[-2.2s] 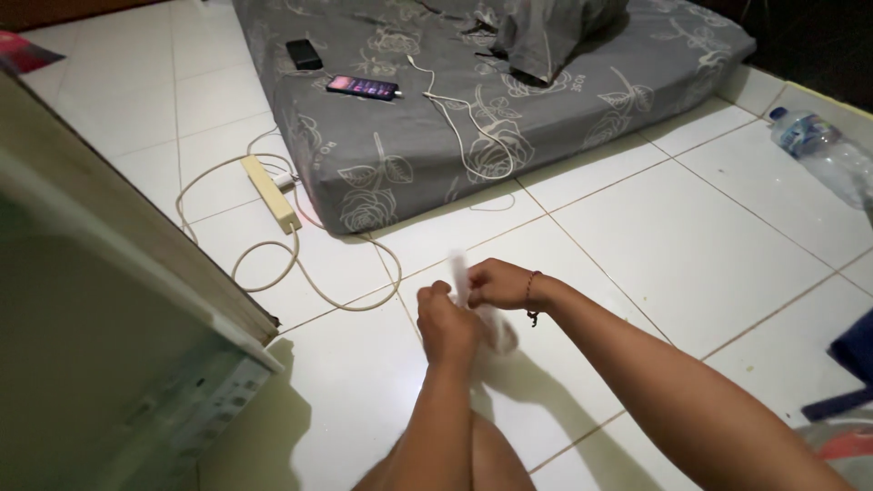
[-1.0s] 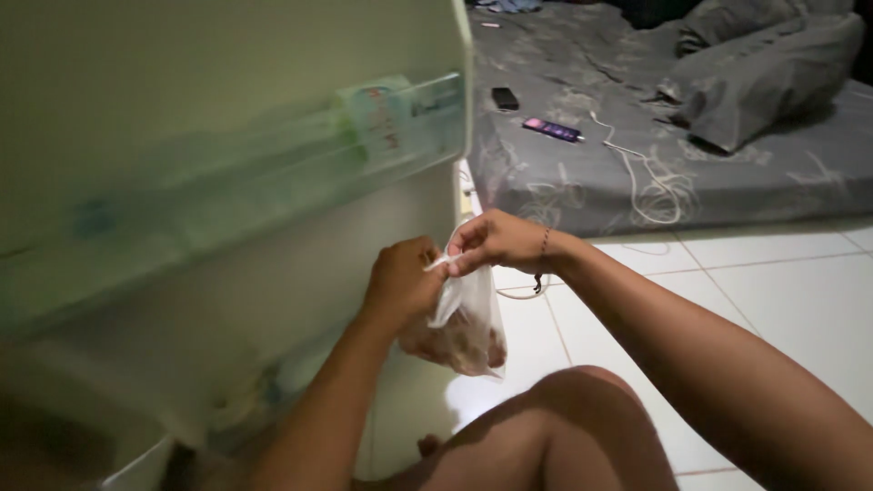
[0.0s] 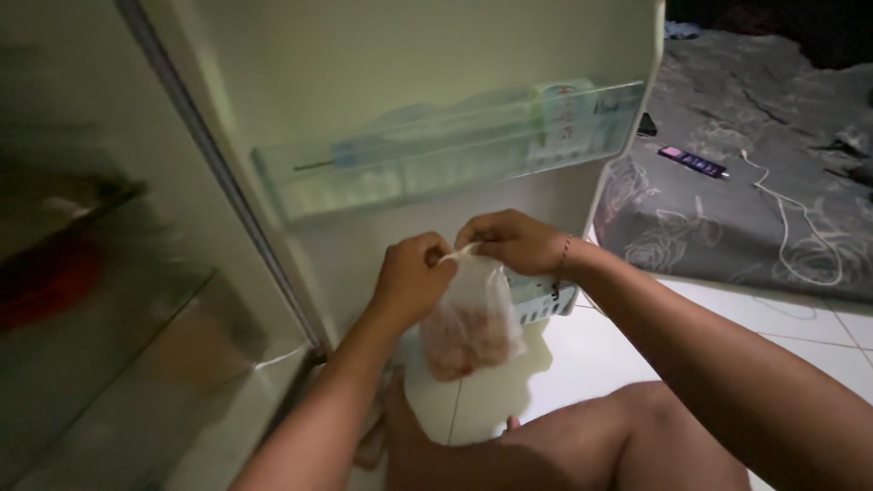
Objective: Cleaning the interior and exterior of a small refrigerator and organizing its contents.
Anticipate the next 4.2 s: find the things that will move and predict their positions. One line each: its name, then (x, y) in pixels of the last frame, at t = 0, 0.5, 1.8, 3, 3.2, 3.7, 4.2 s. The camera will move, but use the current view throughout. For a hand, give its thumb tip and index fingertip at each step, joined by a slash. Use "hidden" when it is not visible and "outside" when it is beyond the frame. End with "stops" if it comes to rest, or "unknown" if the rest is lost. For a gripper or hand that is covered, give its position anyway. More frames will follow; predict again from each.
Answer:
clear plastic bag of food: (469, 322) (441, 330) (448, 328) (426, 325) (426, 320) (430, 344) (440, 344)
left hand: (449, 262)/(445, 258) (421, 275)/(412, 273) (406, 262)/(400, 275) (413, 253)/(414, 250) (416, 249)/(407, 238) (413, 247)/(425, 245) (423, 251)/(430, 243)
right hand: (474, 252)/(464, 250) (453, 268)/(455, 273) (459, 256)/(464, 268) (434, 229)/(432, 238) (434, 242)/(431, 239) (419, 267)/(411, 259) (428, 236)/(430, 245)

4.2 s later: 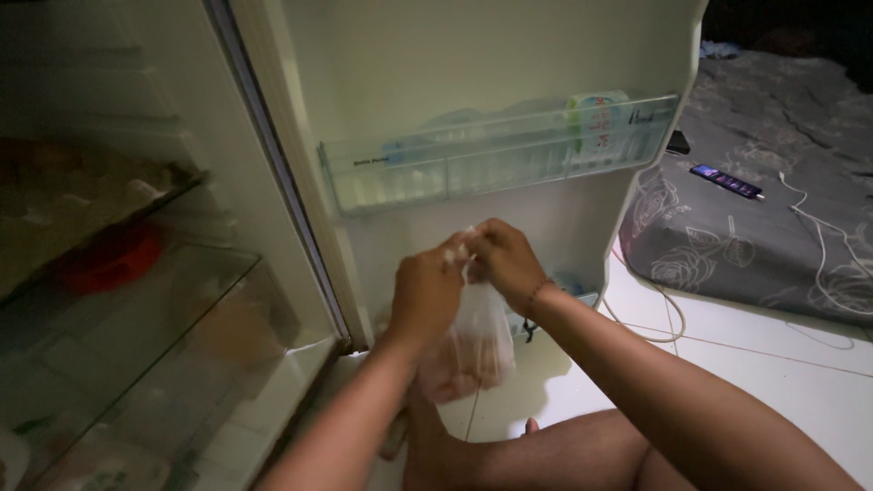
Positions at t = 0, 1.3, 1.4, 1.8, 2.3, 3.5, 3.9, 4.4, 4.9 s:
clear plastic bag of food: (471, 341) (437, 342) (440, 341) (437, 340) (411, 354) (290, 355) (273, 367) (267, 391) (255, 344)
left hand: (463, 249)/(469, 242) (413, 269)/(400, 280) (409, 271)/(393, 287) (385, 284)/(371, 299) (353, 293)/(350, 302) (195, 342)/(198, 337) (186, 320)/(186, 321) (232, 300)/(210, 280) (249, 328)/(235, 302)
right hand: (468, 236)/(468, 244) (452, 274)/(458, 276) (455, 277)/(463, 278) (488, 281)/(496, 282) (459, 295)/(461, 295) (331, 276)/(350, 280) (303, 280)/(303, 289) (234, 296)/(237, 307) (219, 238)/(222, 251)

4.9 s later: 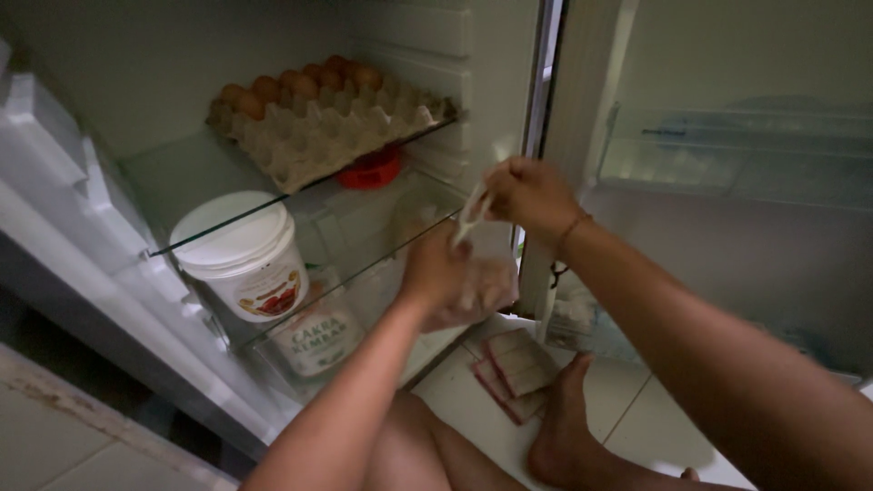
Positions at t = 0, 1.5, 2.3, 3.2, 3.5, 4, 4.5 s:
clear plastic bag of food: (477, 277) (461, 255) (464, 234) (437, 209) (430, 199) (417, 195) (405, 202)
cream cloth with pink edging: (516, 372) (516, 372) (516, 372) (516, 372) (516, 372) (516, 372) (502, 393)
left hand: (474, 260)/(468, 234) (465, 213)/(461, 207) (485, 258)/(481, 225) (453, 231)/(426, 201) (428, 220)/(417, 191) (437, 226)/(395, 185) (490, 320)/(489, 303)
right hand: (490, 173)/(487, 185) (476, 245)/(475, 186) (474, 229)/(489, 178) (450, 216)/(458, 187) (435, 228)/(461, 189) (469, 267)/(473, 257) (479, 325)/(482, 318)

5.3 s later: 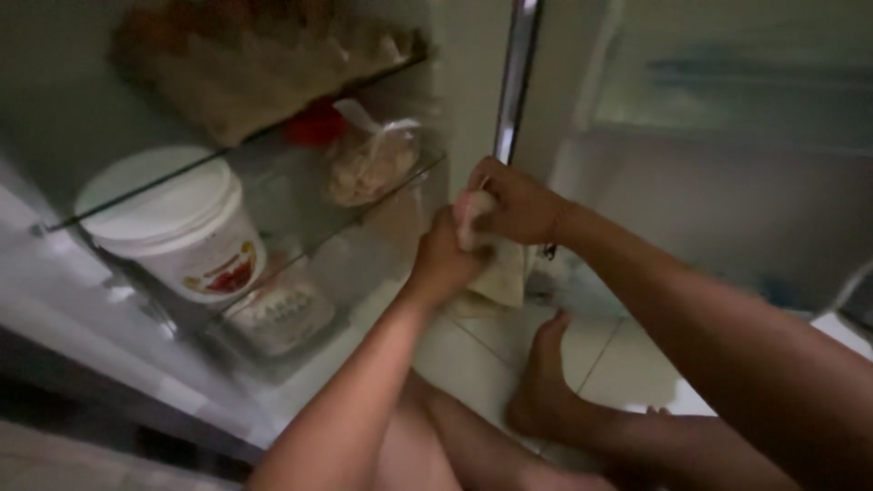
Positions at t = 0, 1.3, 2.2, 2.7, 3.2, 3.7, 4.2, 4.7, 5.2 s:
cream cloth with pink edging: (491, 252) outside outside outside outside outside outside hidden hidden
left hand: (492, 246)/(473, 205) outside outside outside outside unknown
right hand: (472, 224)/(471, 193) outside outside outside outside unknown

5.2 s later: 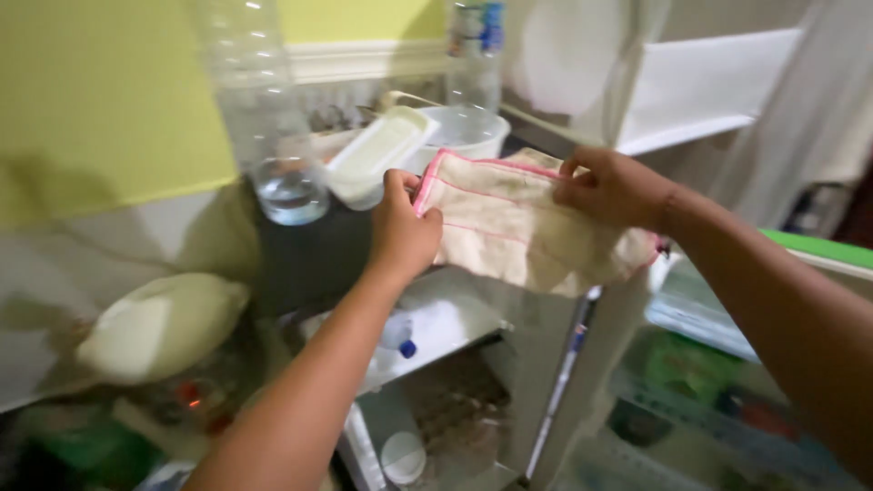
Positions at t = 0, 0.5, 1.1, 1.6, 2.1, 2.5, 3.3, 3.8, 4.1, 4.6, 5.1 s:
cream cloth with pink edging: (525, 225) (478, 212) (517, 329) stops
black power plug with cord: hidden hidden hidden hidden hidden (482, 152) (463, 198) (461, 202) (461, 205) (461, 209) (464, 213)
left hand: (432, 206)/(414, 182) (382, 222)/(370, 222) (262, 149)/(268, 164) (366, 183)/(360, 181) (424, 225)/(416, 210) (449, 226)/(438, 206) (451, 229)/(438, 213) (451, 230)/(439, 211) (453, 232)/(440, 216) (453, 236)/(441, 218) (459, 239)/(445, 221)
right hand: (560, 192)/(561, 187) (469, 187)/(475, 183) (429, 128)/(433, 123) (429, 139)/(434, 137) (469, 168)/(472, 161) (492, 156)/(493, 147) (452, 192)/(453, 194) (449, 192)/(455, 192) (452, 198)/(453, 195) (457, 200)/(459, 197) (456, 204)/(464, 201)

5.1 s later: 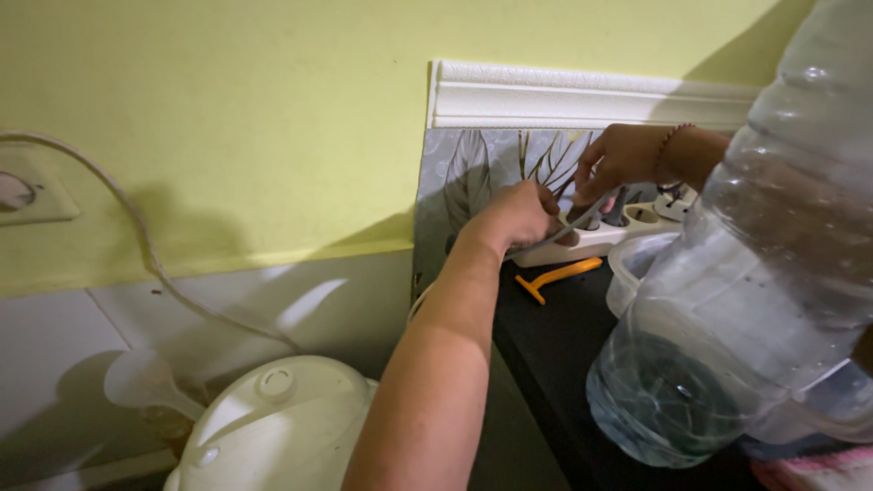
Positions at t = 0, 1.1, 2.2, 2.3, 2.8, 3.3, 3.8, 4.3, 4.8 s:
black power plug with cord: (584, 213) (590, 216) (593, 222) (592, 224) (595, 222) (594, 230) (608, 225) hidden hidden
left hand: (573, 246)/(552, 217) (580, 253)/(556, 224) (586, 259)/(561, 229) (582, 258)/(563, 228) (584, 259)/(559, 232) (584, 263)/(563, 232) (581, 239)/(568, 227) (389, 105)/(402, 120) (631, 306)/(600, 321)
right hand: (578, 199)/(585, 197) (588, 213)/(585, 203) (599, 217)/(596, 207) (599, 218)/(596, 209) (604, 208)/(597, 206) (599, 222)/(594, 220) (617, 207)/(619, 204) (594, 105)/(596, 98) (669, 162)/(658, 158)

